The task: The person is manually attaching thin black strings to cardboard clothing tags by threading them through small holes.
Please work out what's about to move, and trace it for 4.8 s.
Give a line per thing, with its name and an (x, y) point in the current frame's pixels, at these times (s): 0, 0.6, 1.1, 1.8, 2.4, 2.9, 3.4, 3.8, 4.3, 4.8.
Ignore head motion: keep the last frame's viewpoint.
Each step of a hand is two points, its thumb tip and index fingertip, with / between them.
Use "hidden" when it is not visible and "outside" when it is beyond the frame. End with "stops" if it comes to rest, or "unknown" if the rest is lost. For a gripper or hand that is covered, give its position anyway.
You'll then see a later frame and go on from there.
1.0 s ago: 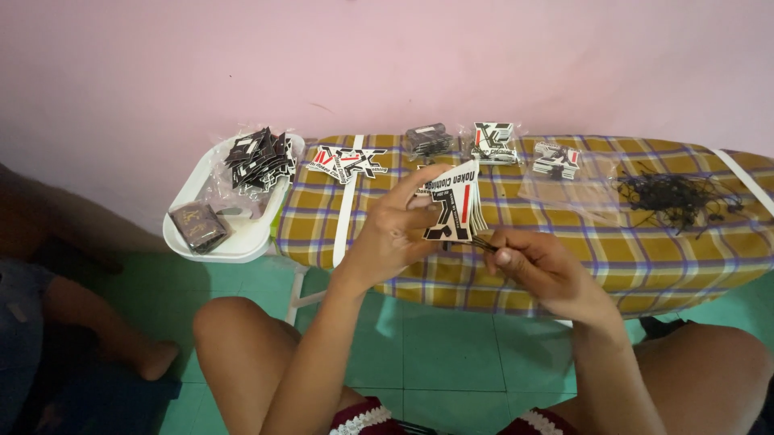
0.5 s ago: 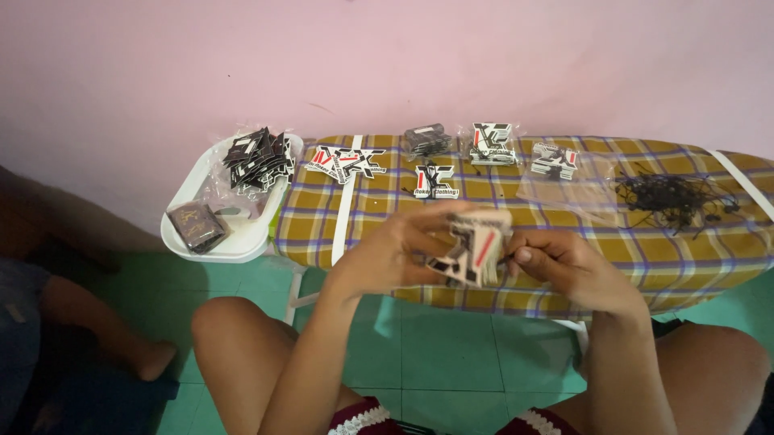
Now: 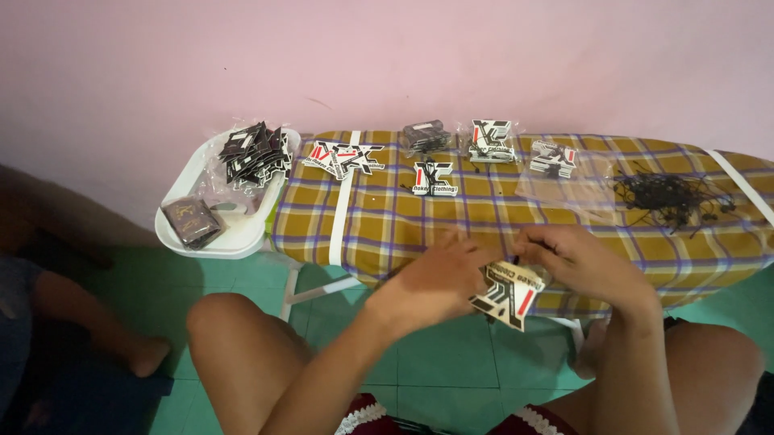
stack of white printed clothing tags with black strings: (508, 294) (480, 246) (479, 224) (470, 235) (468, 243) (465, 250) (466, 251) (465, 251) (465, 235) (461, 225)
left hand: (466, 304)/(464, 305) (471, 275)/(461, 251) (463, 247)/(465, 230) (482, 245)/(476, 194) (448, 239)/(482, 189) (440, 226)/(474, 227) (451, 235)/(475, 229) (454, 228)/(468, 221) (449, 212)/(476, 199) (439, 202)/(462, 191)
right hand: (523, 251)/(515, 258) (479, 227)/(489, 242) (491, 215)/(496, 227) (487, 218)/(484, 240) (486, 224)/(487, 244) (477, 228)/(482, 248) (471, 222)/(479, 245) (468, 230)/(481, 250) (480, 229)/(480, 224) (480, 217)/(478, 207)

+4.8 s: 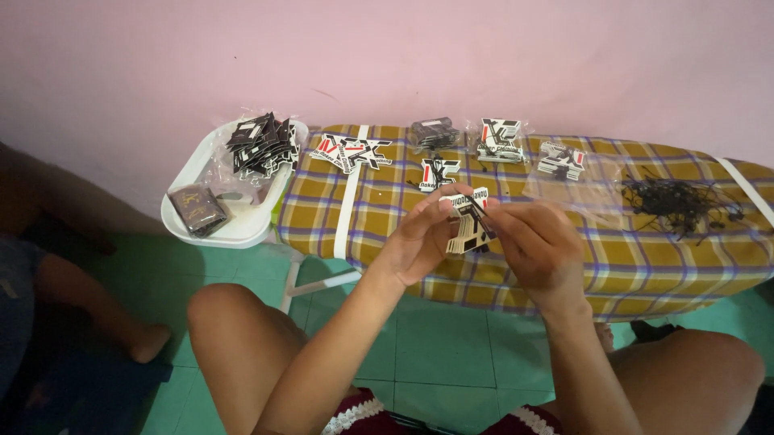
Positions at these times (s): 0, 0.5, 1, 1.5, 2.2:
left hand: (447, 198)/(470, 188) (456, 199)/(468, 183) (460, 201)/(471, 187) (444, 191)/(458, 179) (431, 183)/(461, 170)
right hand: (488, 215)/(487, 205) (485, 220)/(476, 212) (500, 216)/(491, 211) (490, 221)/(475, 209) (479, 230)/(484, 214)

